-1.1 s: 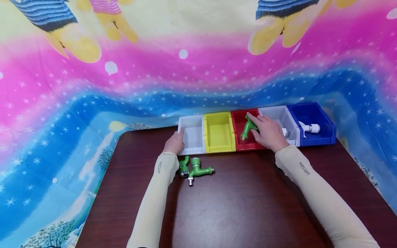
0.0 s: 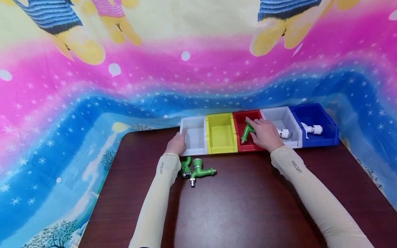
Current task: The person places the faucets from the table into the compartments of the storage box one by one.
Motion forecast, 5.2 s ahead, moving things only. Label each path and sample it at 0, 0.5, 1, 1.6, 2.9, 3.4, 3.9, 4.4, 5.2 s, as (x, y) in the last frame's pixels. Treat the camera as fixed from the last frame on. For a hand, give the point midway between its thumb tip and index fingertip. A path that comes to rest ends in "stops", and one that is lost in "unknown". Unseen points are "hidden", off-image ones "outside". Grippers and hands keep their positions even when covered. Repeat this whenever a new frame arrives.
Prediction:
right hand: (251, 127) (250, 128) (249, 129) (249, 131) (249, 133) (248, 133) (249, 134) (249, 134) (245, 134)

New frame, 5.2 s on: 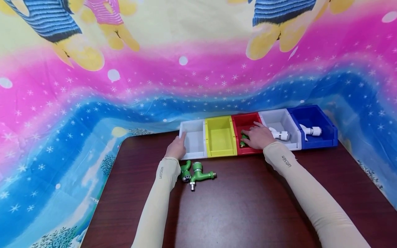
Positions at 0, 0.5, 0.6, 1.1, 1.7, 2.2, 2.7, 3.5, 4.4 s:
green faucet with metal nozzle: (199, 176) (199, 176) (199, 176) (199, 176) (199, 176) (199, 176) (199, 176) (202, 174) (208, 169)
left hand: (186, 139) (186, 139) (187, 139) (186, 139) (191, 138) (188, 137) (204, 171) (202, 176) (208, 172)
right hand: (244, 137) (244, 137) (244, 137) (244, 136) (261, 117) stops

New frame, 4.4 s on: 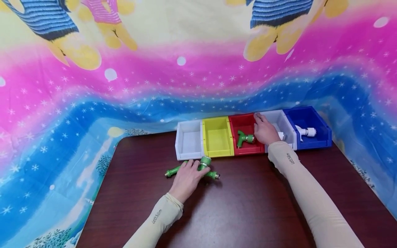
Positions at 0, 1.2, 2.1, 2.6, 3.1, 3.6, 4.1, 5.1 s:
green faucet with metal nozzle: (205, 169) (208, 163) (207, 159) (210, 152) (218, 137) (220, 132) (219, 131) (220, 136)
left hand: (206, 172) (209, 167) (207, 166) (213, 156) (222, 140) (222, 132) (221, 132) (221, 136)

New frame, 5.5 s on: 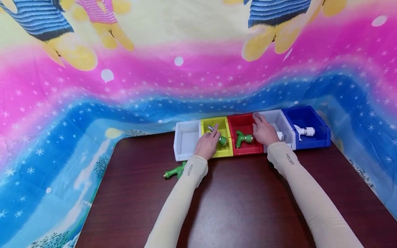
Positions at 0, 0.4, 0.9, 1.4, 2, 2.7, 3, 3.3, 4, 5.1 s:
left hand: (219, 138) (218, 139) (218, 139) (219, 139) (220, 138) (220, 139) (221, 139) (221, 139) (220, 141) (216, 147)

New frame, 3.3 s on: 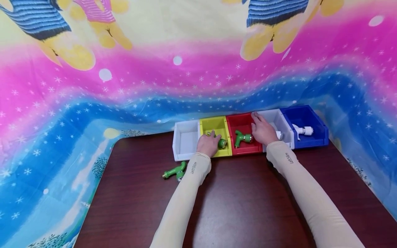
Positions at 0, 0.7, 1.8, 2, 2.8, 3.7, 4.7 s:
green faucet with chrome-topped knob: (177, 170) (177, 170) (177, 170) (177, 170) hidden (180, 172) (183, 162)
left hand: (220, 139) (219, 141) (215, 146) (215, 146) (210, 147) (179, 171) (182, 161)

